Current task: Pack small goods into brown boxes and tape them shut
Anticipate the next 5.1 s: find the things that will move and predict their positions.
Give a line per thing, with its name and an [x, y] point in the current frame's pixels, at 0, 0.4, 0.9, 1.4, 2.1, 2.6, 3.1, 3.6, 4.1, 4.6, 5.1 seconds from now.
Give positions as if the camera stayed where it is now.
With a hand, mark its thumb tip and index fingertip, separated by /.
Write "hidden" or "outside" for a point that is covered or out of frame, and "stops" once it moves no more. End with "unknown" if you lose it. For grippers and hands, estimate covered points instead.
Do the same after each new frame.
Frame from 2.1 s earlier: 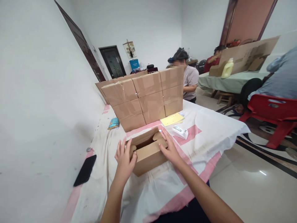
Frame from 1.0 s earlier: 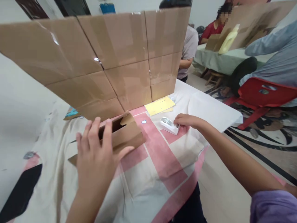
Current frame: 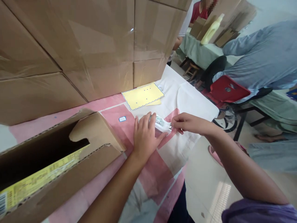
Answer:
brown cardboard box with yellow item: [56, 166] [56, 166] [56, 166] [56, 166] [56, 166] [56, 166] [56, 166] [78, 151] [79, 147] [78, 153] [81, 151]
piece of clear tape: hidden hidden hidden hidden hidden hidden [177, 178] hidden outside [44, 181] hidden
left hand: [166, 132]/[155, 114] [166, 131]/[156, 114] [166, 131]/[156, 115] [165, 131]/[156, 115] [165, 130]/[155, 115] [164, 131]/[155, 115] [174, 177]/[169, 170] unknown
right hand: [172, 127]/[178, 132] [171, 127]/[176, 130] [170, 127]/[176, 132] [171, 127]/[177, 130] [171, 126]/[176, 130] [173, 126]/[175, 130] [182, 178]/[180, 183] unknown

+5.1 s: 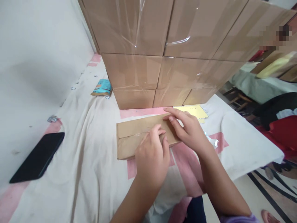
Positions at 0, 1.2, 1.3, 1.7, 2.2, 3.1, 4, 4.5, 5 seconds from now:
brown cardboard box with yellow item: [146, 135] [150, 134] [149, 134] [150, 135] [150, 134] [151, 134] [244, 125] [225, 97] [227, 93]
left hand: [162, 137]/[161, 125] [154, 135]/[155, 129] [154, 135]/[155, 129] [154, 135]/[155, 127] [154, 135]/[154, 125] [155, 136]/[155, 126] [147, 151]/[145, 148] [164, 145]/[166, 136] [166, 146]/[167, 142]
right hand: [171, 118]/[162, 112] [167, 124]/[171, 129] [167, 125]/[170, 129] [164, 125]/[169, 129] [161, 123]/[167, 114] [162, 127]/[161, 119] [270, 155]/[295, 131] [227, 98]/[238, 92] [225, 113]/[236, 109]

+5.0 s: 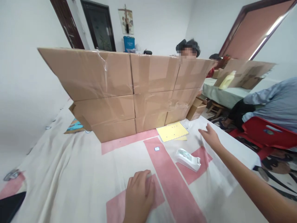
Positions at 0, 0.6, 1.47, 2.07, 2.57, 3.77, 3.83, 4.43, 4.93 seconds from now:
brown cardboard box: [79, 116] [79, 116] [13, 134] [131, 204] outside outside outside outside outside
blue snack packet: [75, 126] [75, 126] outside hidden [132, 219] hidden hidden hidden hidden
left hand: [149, 179]/[150, 173] [56, 157]/[60, 156] outside/[2, 163] unknown
right hand: [199, 128]/[207, 122] [101, 156]/[95, 150] [15, 135]/outside [171, 183]/[176, 182] [168, 185]/[170, 183] [197, 171]/[188, 164] [203, 164]/[194, 160] [188, 156]/[187, 154] [189, 154]/[190, 153]

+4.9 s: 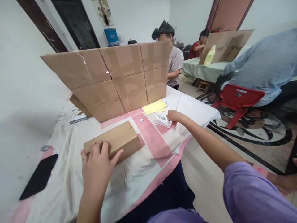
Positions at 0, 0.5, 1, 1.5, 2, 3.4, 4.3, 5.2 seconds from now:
brown cardboard box: [114, 144] [113, 144] [113, 144] [113, 145] [113, 145] [113, 145] [110, 137] [109, 128]
left hand: [120, 150]/[108, 146] [120, 150]/[108, 145] [120, 151]/[107, 144] [120, 151]/[107, 144] [120, 151]/[108, 144] [119, 150]/[107, 144] [116, 145]/[106, 137] [115, 133]/[107, 129]
right hand: [163, 117]/[165, 117] [167, 120]/[166, 113] [167, 115]/[169, 115] [169, 120]/[171, 116] [169, 118]/[170, 119] [164, 126]/[165, 124] [119, 127]/[112, 127] [111, 117]/[108, 117]

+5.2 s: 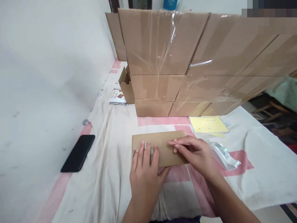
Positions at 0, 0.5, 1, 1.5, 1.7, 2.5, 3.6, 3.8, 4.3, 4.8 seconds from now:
right hand: [176, 144]/[173, 143] [179, 147]/[177, 151] [185, 146]/[181, 155] [182, 145]/[180, 146] [181, 146]/[180, 150] [175, 149]/[168, 144] [173, 154]/[170, 151] [170, 152]/[167, 149] [171, 147]/[168, 146] [173, 147]/[172, 149]

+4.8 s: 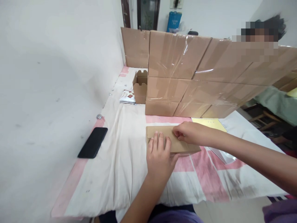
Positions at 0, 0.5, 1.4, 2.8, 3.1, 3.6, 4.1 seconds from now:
brown cardboard box: [171, 140] [171, 140] [171, 140] [175, 145] [176, 145] [176, 141] [176, 140]
left hand: [178, 152]/[168, 138] [178, 152]/[168, 138] [177, 153]/[168, 138] [179, 149]/[172, 141] [182, 138]/[181, 139] [180, 141]/[181, 141] [180, 155]/[181, 140]
right hand: [181, 136]/[180, 138] [180, 135]/[181, 139] [179, 136]/[176, 130] [191, 160]/[190, 131] [189, 159]/[191, 133] [183, 156]/[187, 141] [186, 156]/[189, 142]

